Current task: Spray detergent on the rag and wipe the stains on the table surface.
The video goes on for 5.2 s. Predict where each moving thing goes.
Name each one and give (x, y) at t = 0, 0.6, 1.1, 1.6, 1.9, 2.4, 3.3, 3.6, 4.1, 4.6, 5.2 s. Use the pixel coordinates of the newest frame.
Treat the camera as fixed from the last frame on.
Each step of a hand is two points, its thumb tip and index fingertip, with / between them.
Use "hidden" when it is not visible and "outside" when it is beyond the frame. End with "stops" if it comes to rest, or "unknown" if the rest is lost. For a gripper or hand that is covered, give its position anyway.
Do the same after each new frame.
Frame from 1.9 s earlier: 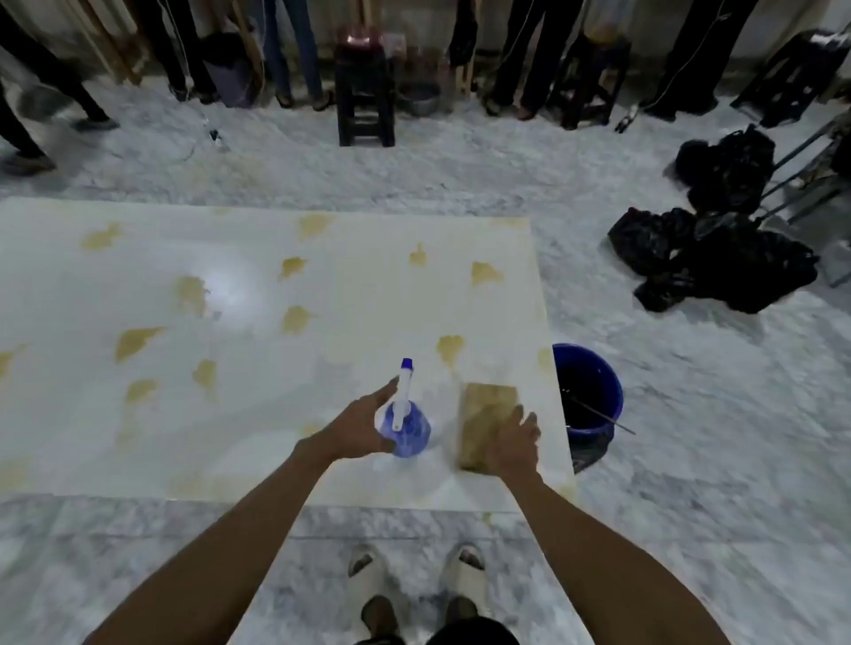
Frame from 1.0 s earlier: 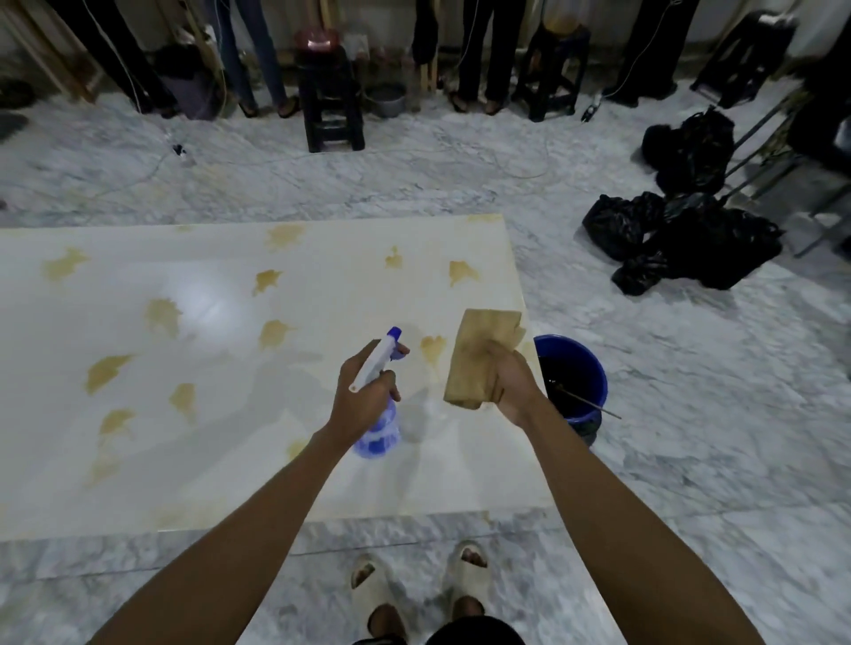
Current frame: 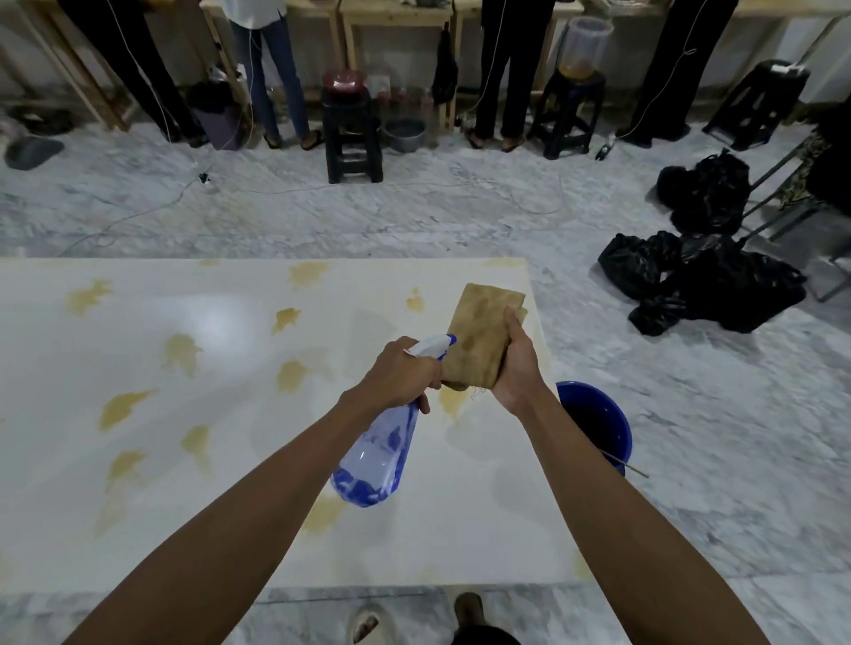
blue spray bottle: (383, 434) (408, 346) (392, 410) (355, 521) (335, 498) (340, 365) (242, 567) (189, 598) (191, 495) (195, 431) (162, 418)
folded tan rag: (480, 335) (487, 280) (472, 346) (458, 455) (464, 425) (415, 265) (367, 459) (327, 465) (304, 381) (301, 377) (284, 317)
left hand: (436, 375)/(433, 384) (421, 296)/(430, 303) (408, 351)/(419, 358) (386, 437)/(396, 451) (368, 404)/(376, 426) (354, 311)/(364, 317) (291, 475)/(293, 497) (251, 480)/(252, 515) (238, 422)/(238, 431) (228, 353)/(235, 375) (184, 356)/(198, 366)
right hand: (507, 309)/(474, 317) (474, 285)/(476, 271) (454, 361)/(449, 342) (437, 476)/(430, 451) (476, 402)/(458, 413) (410, 267)/(414, 256) (364, 442)/(361, 457) (355, 438)/(329, 437) (327, 353)/(299, 361) (300, 352)/(295, 367) (267, 334)/(266, 315)

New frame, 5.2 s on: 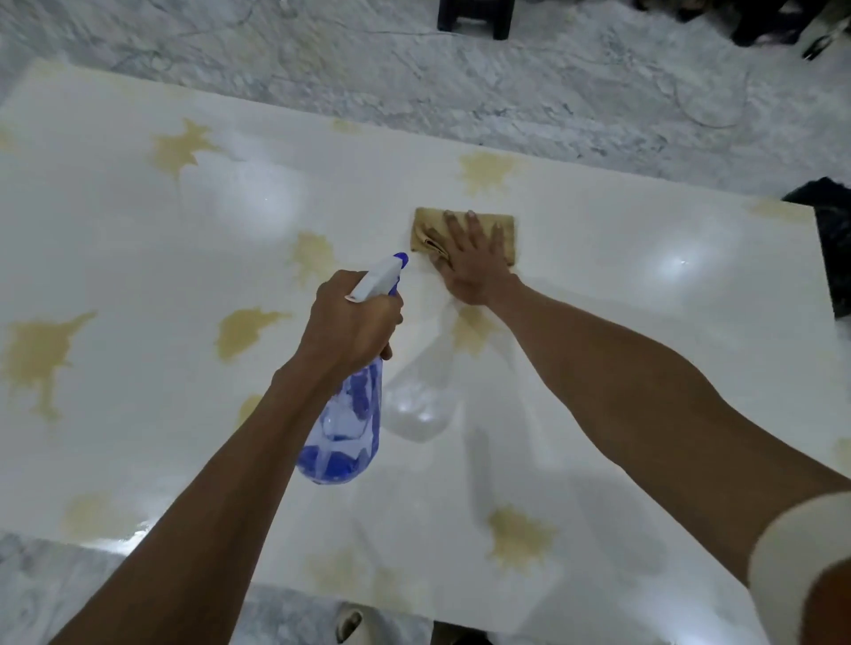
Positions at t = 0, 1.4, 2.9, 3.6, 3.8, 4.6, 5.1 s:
blue spray bottle: (348, 396) outside (103, 556) (143, 340) (124, 353) outside outside
folded tan rag: (464, 237) (486, 514) (316, 488) (333, 188) (323, 223) (212, 472) (7, 447)
left hand: (388, 304)/(389, 314) (370, 581)/(368, 577) (175, 466)/(198, 468) (190, 251)/(211, 271) (170, 274)/(194, 287) outside outside
right hand: (436, 257)/(433, 227) (488, 481)/(462, 473) (270, 502)/(300, 454) (304, 195)/(327, 176) (291, 238)/(302, 212) (173, 488)/(206, 442) (5, 439)/(20, 390)

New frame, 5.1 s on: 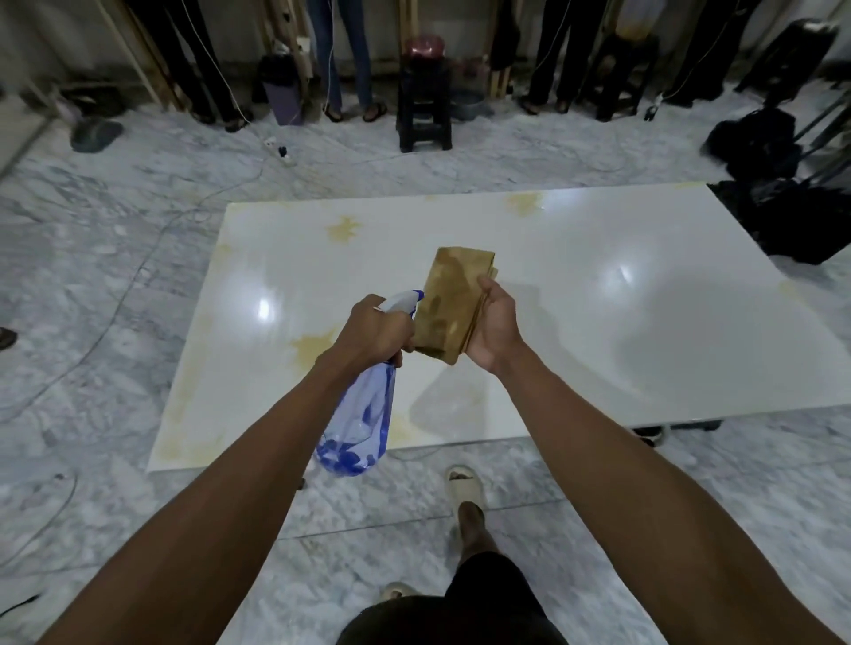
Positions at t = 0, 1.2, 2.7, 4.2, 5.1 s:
blue spray bottle: (363, 402) (352, 303) (298, 350) (224, 373) (191, 376)
folded tan rag: (452, 303) (438, 216) (374, 280) (334, 337) (287, 282)
left hand: (403, 326)/(404, 340) (375, 241)/(377, 258) (327, 280)/(334, 293) (251, 318)/(261, 323) (226, 299)/(234, 315)
right hand: (476, 279)/(445, 282) (434, 216)/(433, 221) (379, 251)/(366, 270) (311, 359)/(311, 334) (299, 252)/(280, 267)

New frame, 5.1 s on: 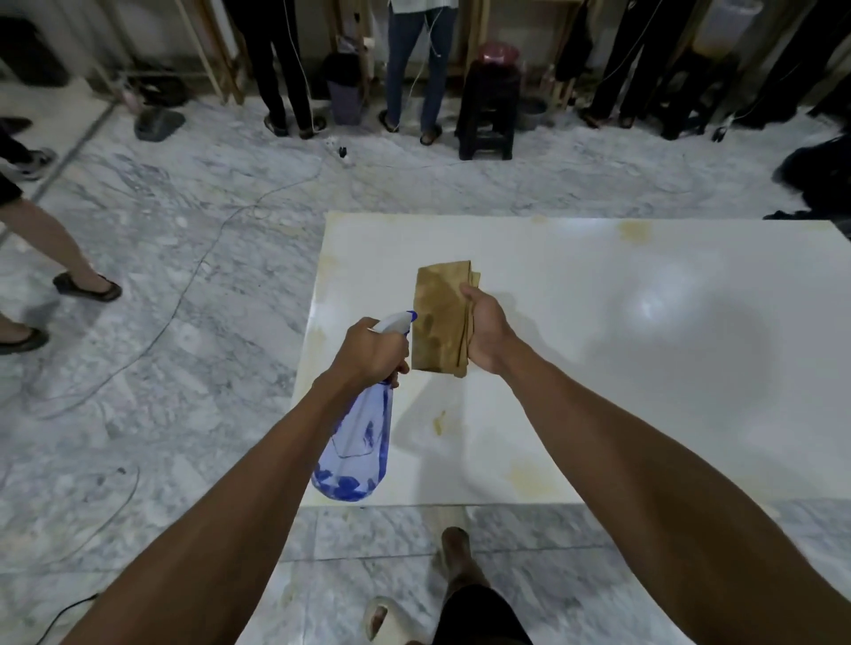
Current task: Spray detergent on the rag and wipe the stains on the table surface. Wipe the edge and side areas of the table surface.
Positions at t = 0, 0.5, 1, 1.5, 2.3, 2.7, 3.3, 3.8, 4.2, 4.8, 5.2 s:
blue spray bottle: (360, 423) (362, 347) (326, 404) (316, 513) (246, 409) (255, 352) (237, 290) (241, 261) (246, 281) (234, 327) (215, 417)
folded tan rag: (443, 318) (426, 265) (422, 361) (434, 434) (345, 311) (334, 278) (313, 267) (350, 219) (347, 222) (334, 265) (327, 323)
left hand: (400, 340)/(400, 356) (379, 277)/(380, 290) (351, 334)/(352, 347) (357, 424)/(361, 439) (293, 313)/(292, 332) (286, 275)/(288, 295) (274, 216)/(274, 241) (270, 211)/(271, 222) (274, 237)/(278, 244) (265, 272)/(267, 284) (244, 354)/(252, 363)
right hand: (463, 288)/(434, 300) (415, 239)/(410, 260) (399, 388)/(397, 356) (416, 437)/(417, 422) (374, 277)/(336, 291) (360, 247)/(327, 260) (326, 233)/(313, 257) (332, 223)/(339, 209) (325, 232)/(333, 221) (313, 279)/(316, 266) (303, 334)/(313, 331)

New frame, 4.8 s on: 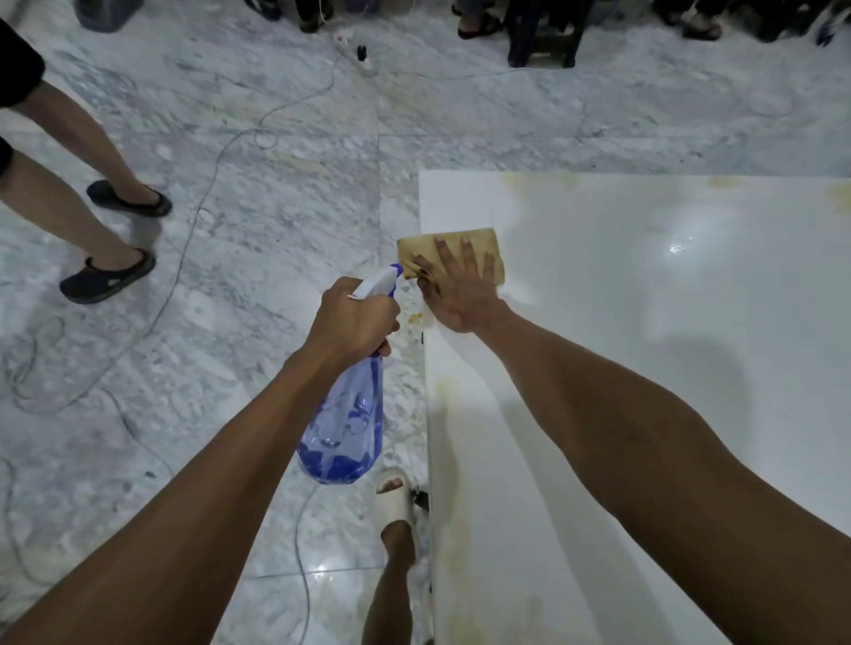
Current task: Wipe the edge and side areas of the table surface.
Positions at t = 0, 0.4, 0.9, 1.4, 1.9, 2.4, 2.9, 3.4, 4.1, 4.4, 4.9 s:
blue spray bottle: (348, 399) (359, 584) outside outside outside outside outside (266, 302) (293, 296) (313, 322) (310, 377)
folded tan rag: (451, 259) (460, 361) (474, 492) outside outside outside (460, 386) (431, 120) (450, 192) (448, 191) (451, 235)
left hand: (385, 300)/(389, 320) (392, 470)/(399, 477) outside outside outside outside (381, 514)/(371, 573) (321, 180)/(318, 216) (327, 222)/(331, 231) (343, 248)/(336, 255) (334, 298)/(337, 299)
right hand: (422, 284)/(419, 259) (432, 384)/(430, 365) (435, 532)/(434, 486) outside outside outside/(541, 594) (534, 320)/(445, 330) (436, 130)/(432, 109) (416, 172)/(451, 153) (418, 178)/(452, 149) (417, 223)/(451, 190)

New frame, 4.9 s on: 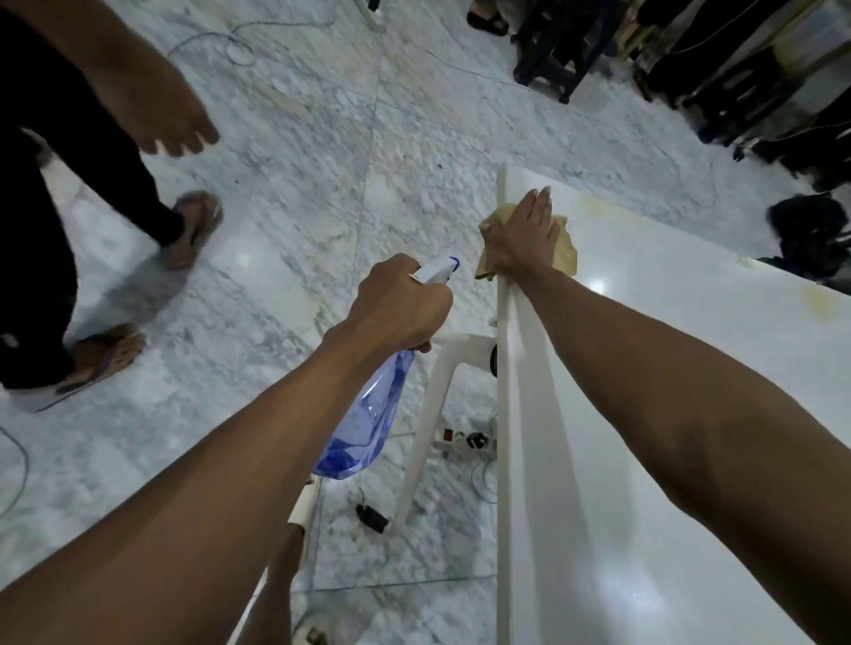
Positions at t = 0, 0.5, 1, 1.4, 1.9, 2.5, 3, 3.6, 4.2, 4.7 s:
blue spray bottle: (375, 391) (383, 562) outside outside outside hidden hidden hidden outside outside
folded tan rag: (527, 245) (532, 369) (535, 504) (539, 644) outside outside outside outside outside outside
left hand: (432, 293)/(429, 295) (456, 450)/(438, 427) outside outside outside unknown
right hand: (495, 221)/(540, 194) (493, 350)/(544, 314) (490, 483)/(549, 441) (489, 620)/(551, 571) outside outside outside outside outside outside

